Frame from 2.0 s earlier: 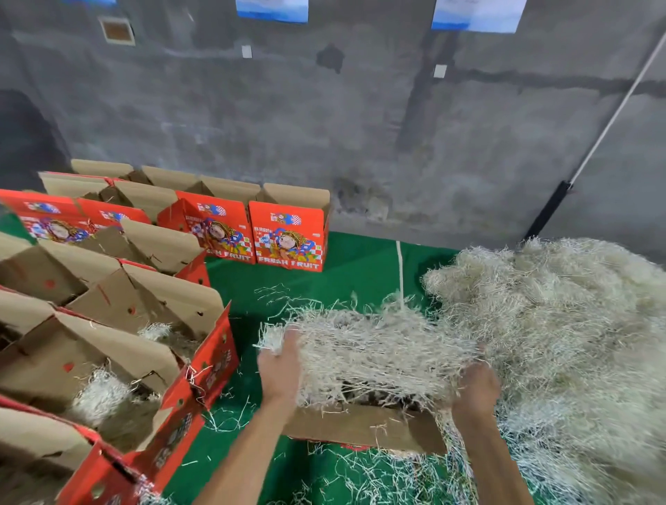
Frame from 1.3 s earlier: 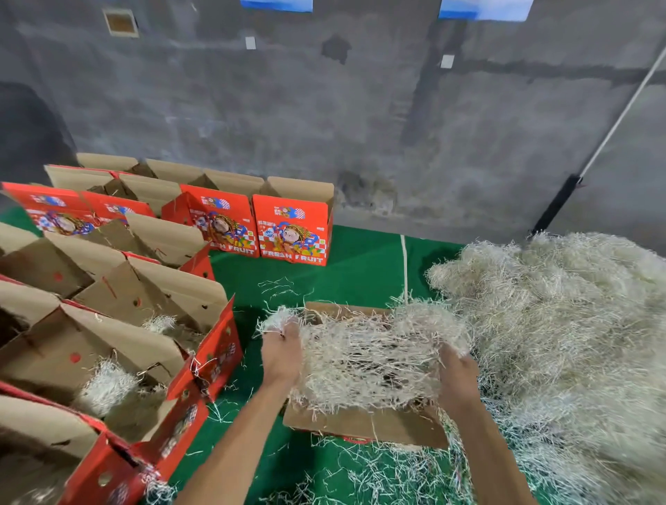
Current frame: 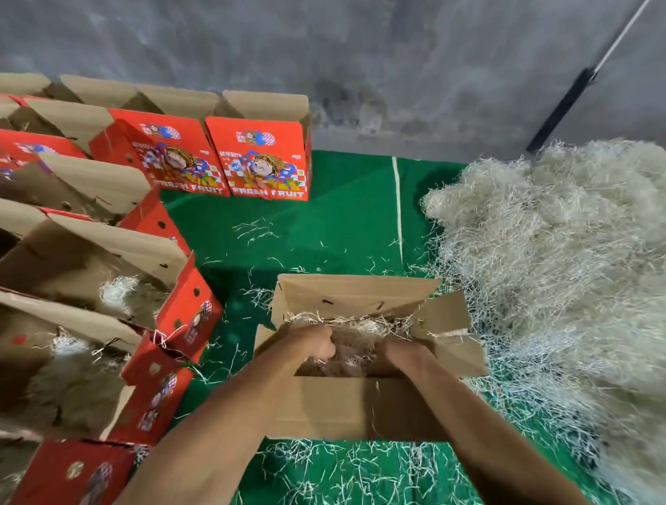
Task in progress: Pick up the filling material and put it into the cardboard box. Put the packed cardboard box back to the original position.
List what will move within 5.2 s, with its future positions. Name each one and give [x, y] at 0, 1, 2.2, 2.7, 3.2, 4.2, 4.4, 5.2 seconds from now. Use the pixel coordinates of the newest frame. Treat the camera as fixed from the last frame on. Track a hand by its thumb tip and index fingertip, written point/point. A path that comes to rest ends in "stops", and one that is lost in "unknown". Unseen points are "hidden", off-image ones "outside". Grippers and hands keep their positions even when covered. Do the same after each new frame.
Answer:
red cardboard fruit box: [364, 359] [364, 359] [364, 359] [364, 359] [364, 359] [355, 323] [354, 329] [318, 325]
bunch of shredded paper filler: [352, 344] [352, 319] [337, 323] [341, 324] [343, 328] [360, 423] [360, 423] [318, 380]
left hand: [324, 347]/[325, 336] [336, 338]/[332, 338] [313, 340]/[306, 344] [318, 333]/[314, 331] [314, 334]/[313, 330] [359, 357]/[352, 359] [387, 434]/[379, 377] [283, 350]/[312, 352]
right hand: [361, 338]/[374, 342] [385, 330]/[378, 331] [375, 348]/[381, 353] [369, 328]/[369, 331] [376, 348]/[378, 348] [412, 318]/[433, 288] [427, 333]/[475, 311] [379, 334]/[383, 345]

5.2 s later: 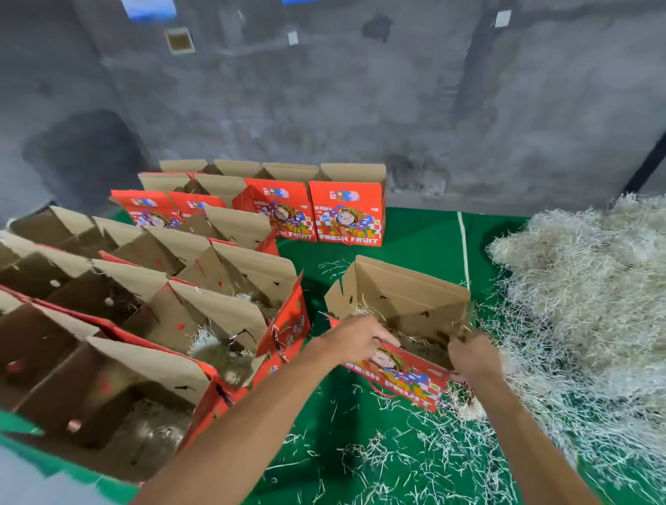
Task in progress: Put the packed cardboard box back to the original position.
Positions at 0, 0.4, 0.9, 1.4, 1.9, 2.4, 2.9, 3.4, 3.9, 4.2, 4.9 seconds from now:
red cardboard fruit box: [398, 331] [382, 304] [321, 266] [268, 241] [230, 231] [242, 234] stops
bunch of shredded paper filler: [408, 342] [389, 305] hidden hidden hidden [233, 243] [233, 243] [233, 243] [233, 243] hidden hidden
red cardboard fruit box: [213, 196] [213, 196] [213, 196] [213, 196] [213, 196] [210, 199] [219, 211] [281, 228] [358, 261] [397, 295] [415, 324]
left hand: [373, 339]/[396, 344] [360, 301]/[378, 305] [304, 264]/[316, 264] [274, 254]/[284, 257] [257, 238]/[261, 239] [238, 194]/[235, 186] [240, 198]/[240, 195] [303, 206]/[302, 205] [393, 249]/[392, 254] [454, 306]/[454, 311] [454, 346]/[440, 361]
right hand: [451, 341]/[455, 351] [434, 320]/[435, 319] [361, 270]/[360, 272] [305, 259]/[301, 259] [260, 238]/[262, 243] [249, 201]/[251, 194] [260, 234]/[258, 230] [305, 203]/[306, 203] [395, 241]/[390, 248] [456, 303]/[448, 308] [487, 347]/[512, 320]

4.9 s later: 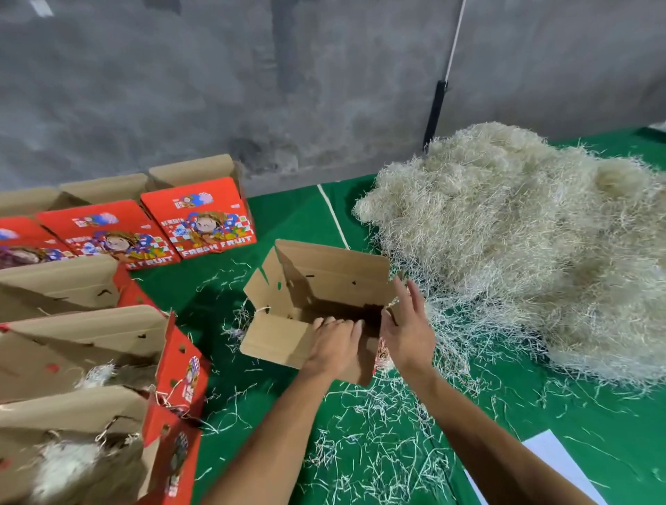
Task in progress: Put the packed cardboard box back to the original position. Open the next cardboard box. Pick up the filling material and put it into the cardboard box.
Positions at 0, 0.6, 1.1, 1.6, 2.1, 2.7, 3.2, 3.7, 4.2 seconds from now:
red cardboard fruit box: [317, 310] [294, 335] [288, 342] [285, 335] stops
bunch of shredded paper filler: hidden hidden hidden [447, 307] [516, 265] [493, 283] [484, 267] [478, 275] [450, 269]
left hand: [359, 320]/[352, 338] [332, 338]/[327, 361] [388, 321]/[389, 322] [425, 323]/[406, 295] [505, 245]/[502, 231] [501, 255]/[469, 258] [454, 242]/[442, 248] [471, 251]/[454, 269] [416, 245]/[418, 253]
right hand: [385, 309]/[397, 277] [362, 326]/[351, 335] [390, 324]/[378, 325] [465, 314]/[461, 313] [525, 268]/[536, 262] [495, 270]/[497, 279] [509, 248]/[534, 240] [457, 265]/[454, 263] [493, 274]/[509, 254]

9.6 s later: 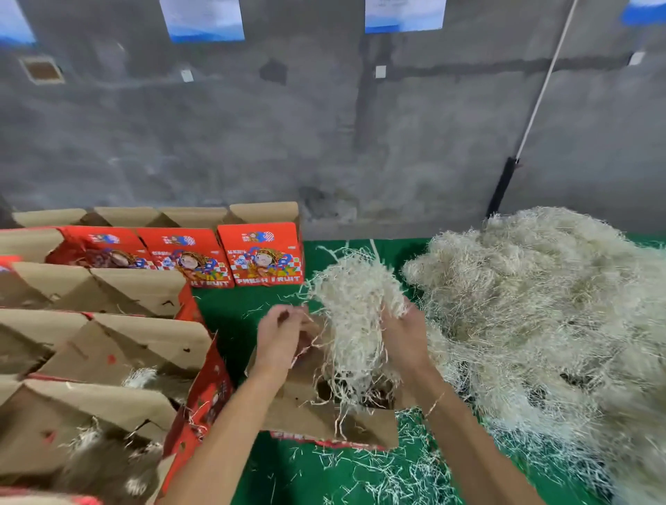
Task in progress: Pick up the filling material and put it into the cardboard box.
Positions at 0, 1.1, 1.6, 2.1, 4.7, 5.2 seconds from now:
bunch of shredded paper filler: [356, 318] [327, 329] [334, 342] [338, 333] [340, 354] [355, 356]
left hand: [303, 313]/[301, 314] [271, 312]/[278, 315] [337, 296]/[327, 309] [323, 302]/[311, 319] [306, 334]/[314, 327] [275, 313]/[269, 334]
right hand: [382, 300]/[385, 290] [384, 298]/[374, 307] [347, 291]/[341, 317] [386, 300]/[373, 322] [353, 340]/[354, 336] unknown

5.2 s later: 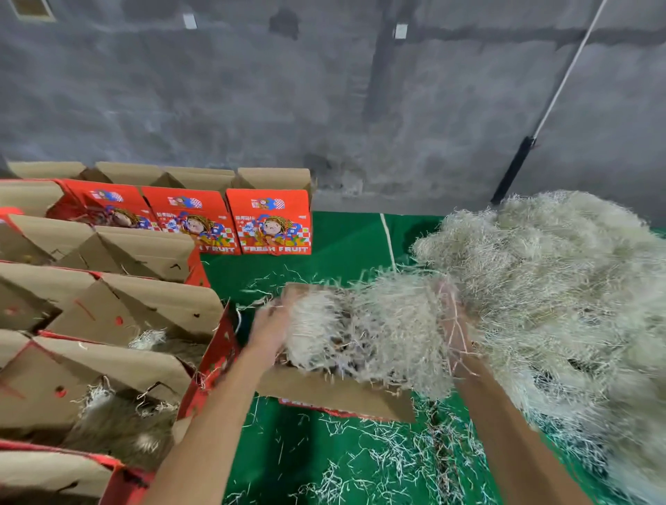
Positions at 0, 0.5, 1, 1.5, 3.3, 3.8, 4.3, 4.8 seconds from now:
bunch of shredded paper filler: [373, 331] [362, 330] [363, 338] [351, 336] [347, 359] [336, 363] [338, 366] [342, 377]
left hand: [294, 284]/[284, 305] [299, 277]/[299, 303] [357, 296]/[347, 315] [316, 290]/[319, 310] [319, 360]/[317, 362] [329, 382]/[323, 372] [330, 388]/[325, 383] [314, 383]/[312, 376]

